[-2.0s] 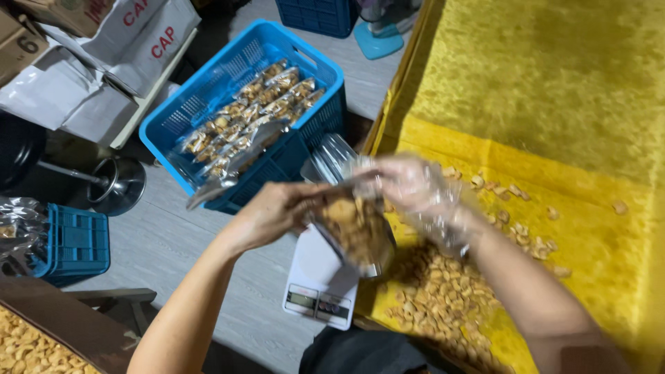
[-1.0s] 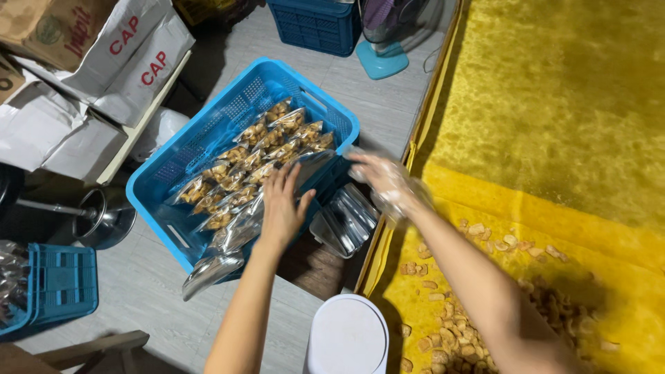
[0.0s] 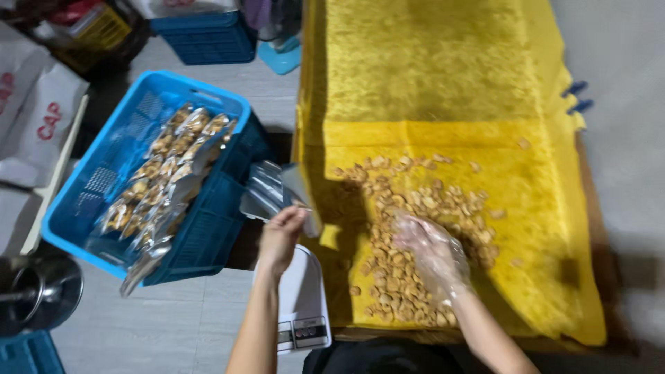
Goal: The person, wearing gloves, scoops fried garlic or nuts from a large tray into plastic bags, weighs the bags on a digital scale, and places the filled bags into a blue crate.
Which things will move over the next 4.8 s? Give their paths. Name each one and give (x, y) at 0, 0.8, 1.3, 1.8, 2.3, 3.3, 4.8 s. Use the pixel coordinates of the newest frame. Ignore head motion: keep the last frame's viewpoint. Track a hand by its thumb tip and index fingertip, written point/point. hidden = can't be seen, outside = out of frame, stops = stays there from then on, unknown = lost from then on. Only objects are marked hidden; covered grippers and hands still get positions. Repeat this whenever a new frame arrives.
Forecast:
clear plastic snack pouch: (301, 199) (423, 236) (423, 243) (428, 252) (412, 265) (435, 248) (362, 234)
left hand: (304, 216)/(304, 213) (423, 261)/(428, 255) (403, 262)/(412, 226) (381, 248)/(358, 213) (357, 241)/(356, 220) (368, 229)/(371, 233) (341, 245)/(352, 214)
right hand: (413, 233)/(406, 221) (427, 258)/(423, 259) (432, 243)/(425, 244) (436, 262)/(426, 257) (473, 281)/(456, 270) (494, 268)/(478, 261) (458, 225)/(420, 194)

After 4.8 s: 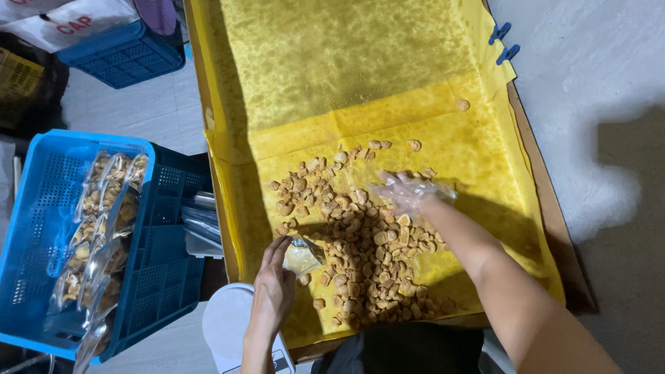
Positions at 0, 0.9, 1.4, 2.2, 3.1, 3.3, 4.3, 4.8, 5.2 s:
clear plastic snack pouch: (301, 257) (378, 226) (379, 238) (374, 233) (301, 272) (294, 267) (297, 255) (295, 300) (280, 284)
handful of fried snack pieces: hidden (403, 220) (394, 230) hidden hidden hidden hidden hidden hidden
left hand: (281, 275)/(286, 238) (376, 250)/(365, 206) (388, 254)/(371, 213) (379, 251)/(362, 213) (289, 294)/(286, 255) (282, 288)/(282, 251) (293, 278)/(283, 242) (290, 323)/(281, 284) (279, 307)/(269, 268)
right hand: (413, 211)/(368, 186) (431, 216)/(408, 197) (455, 200)/(420, 198) (431, 211)/(405, 218) (391, 124)/(423, 109) (334, 151)/(342, 121) (306, 194)/(298, 186) (263, 238)/(259, 206) (301, 207)/(299, 204)

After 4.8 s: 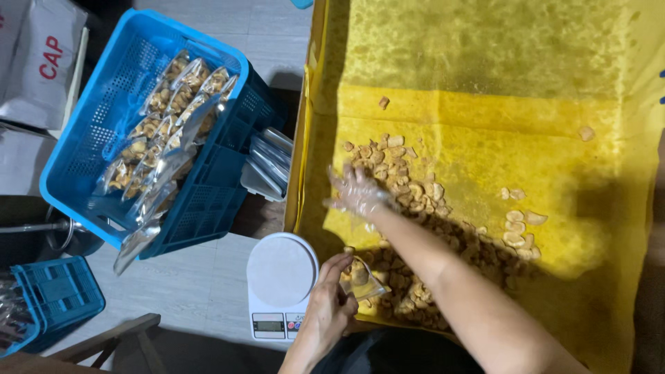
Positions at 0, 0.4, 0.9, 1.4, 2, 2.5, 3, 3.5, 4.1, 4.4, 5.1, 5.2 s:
clear plastic snack pouch: (362, 278) (351, 258) (380, 212) (372, 254) (371, 240) (385, 216) (369, 252) (363, 242) (362, 236) (367, 221) (394, 279) (389, 279)
handful of fried snack pieces: hidden hidden hidden (442, 178) (437, 174) (394, 208) hidden hidden hidden hidden hidden hidden
left hand: (350, 299)/(351, 257) (343, 279)/(344, 238) (385, 237)/(370, 197) (360, 275)/(366, 234) (362, 258)/(365, 217) (386, 238)/(378, 198) (356, 268)/(362, 228) (351, 260)/(356, 223) (347, 255)/(356, 219) (361, 237)/(361, 197) (379, 293)/(387, 255) (377, 295)/(385, 259)
right hand: (330, 203)/(333, 169) (373, 184)/(371, 180) (399, 185)/(386, 185) (447, 162)/(436, 166) (453, 143)/(432, 150) (407, 194)/(391, 196) (434, 144)/(426, 143) (374, 159)/(376, 145) (379, 141)/(382, 123) (386, 157)/(379, 145) (493, 214)/(481, 184) (458, 219)/(451, 197)

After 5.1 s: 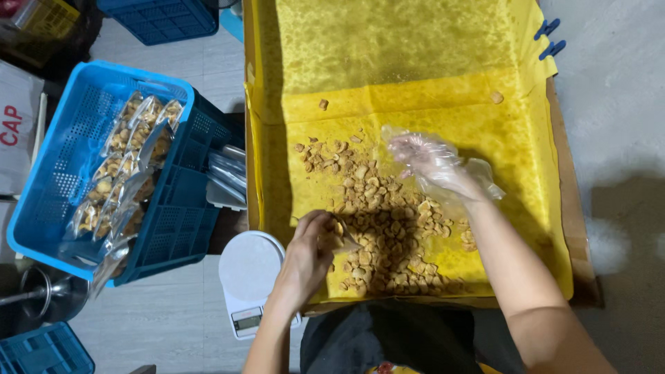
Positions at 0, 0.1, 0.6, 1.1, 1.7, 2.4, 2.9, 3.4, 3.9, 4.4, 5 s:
clear plastic snack pouch: (336, 235) (334, 239) (335, 261) (351, 237) (384, 255) (345, 268) (327, 268) (348, 256) (222, 306) (184, 306) (181, 312)
left hand: (325, 250)/(325, 214) (327, 255)/(328, 221) (323, 278)/(324, 243) (344, 254)/(342, 220) (373, 263)/(378, 231) (331, 286)/(337, 251) (311, 294)/(316, 247) (330, 271)/(337, 239) (196, 333)/(191, 293) (156, 330)/(143, 310) (181, 353)/(92, 320)
right hand: (406, 161)/(392, 138) (390, 178)/(382, 162) (366, 212)/(348, 183) (365, 226)/(353, 208) (423, 236)/(409, 216) (407, 189)/(410, 187) (404, 186)/(406, 178) (422, 191)/(402, 181) (385, 199)/(387, 182) (349, 226)/(340, 209) (356, 226)/(350, 212)

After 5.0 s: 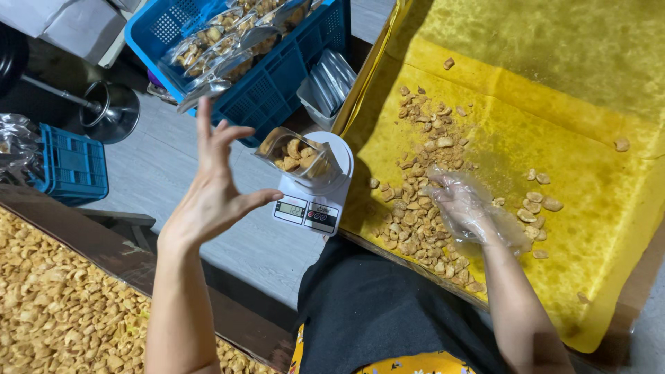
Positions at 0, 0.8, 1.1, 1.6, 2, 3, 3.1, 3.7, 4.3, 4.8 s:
clear plastic snack pouch: (299, 159) (424, 130) (521, 134) (507, 144) (447, 131) (403, 144) (416, 143) (507, 184) (540, 182) (517, 172)
left hand: (280, 194)/(237, 119) (407, 65)/(389, 71) (508, 130)/(533, 15) (504, 177)/(437, 71) (443, 175)/(408, 114) (404, 182)/(370, 139) (414, 181)/(378, 129) (487, 219)/(454, 153) (535, 144)/(520, 143) (521, 117)/(536, 112)
right hand: (434, 195)/(434, 180) (453, 186)/(432, 176) (491, 181)/(474, 161) (490, 188)/(472, 171) (500, 192)/(491, 182) (518, 117)/(512, 97) (501, 131)/(507, 92) (495, 225)/(479, 207) (509, 221)/(498, 204) (494, 218)/(481, 197)

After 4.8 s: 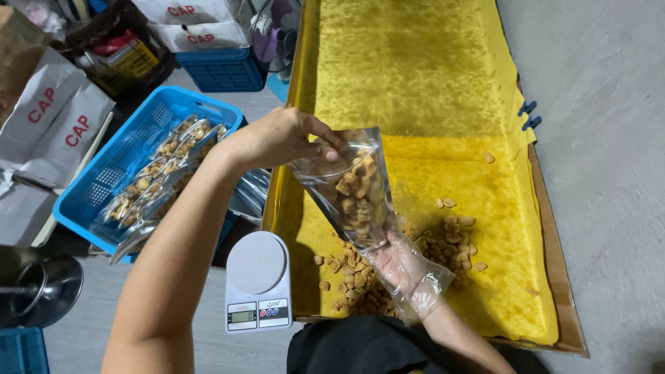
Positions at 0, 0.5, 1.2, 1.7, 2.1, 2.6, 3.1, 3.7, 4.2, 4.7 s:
clear plastic snack pouch: (351, 189) (333, 193) (334, 290) (315, 291) (316, 274) (285, 271) (183, 77) (212, 109) stops
left hand: (335, 154)/(347, 147) (310, 151)/(314, 153) (328, 239)/(313, 245) (316, 226)/(313, 218) (279, 237)/(270, 235) (256, 239)/(271, 228) (173, 92)/(174, 63) (217, 110)/(211, 96) (237, 154)/(227, 159) (237, 193)/(230, 199)
right hand: (387, 229)/(373, 217) (369, 239)/(357, 230) (356, 245)/(336, 220) (331, 228)/(324, 225) (331, 214)/(324, 213) (298, 213)/(287, 211) (213, 64)/(187, 56) (237, 97)/(223, 94) (346, 117)/(333, 118) (397, 202)/(401, 202)

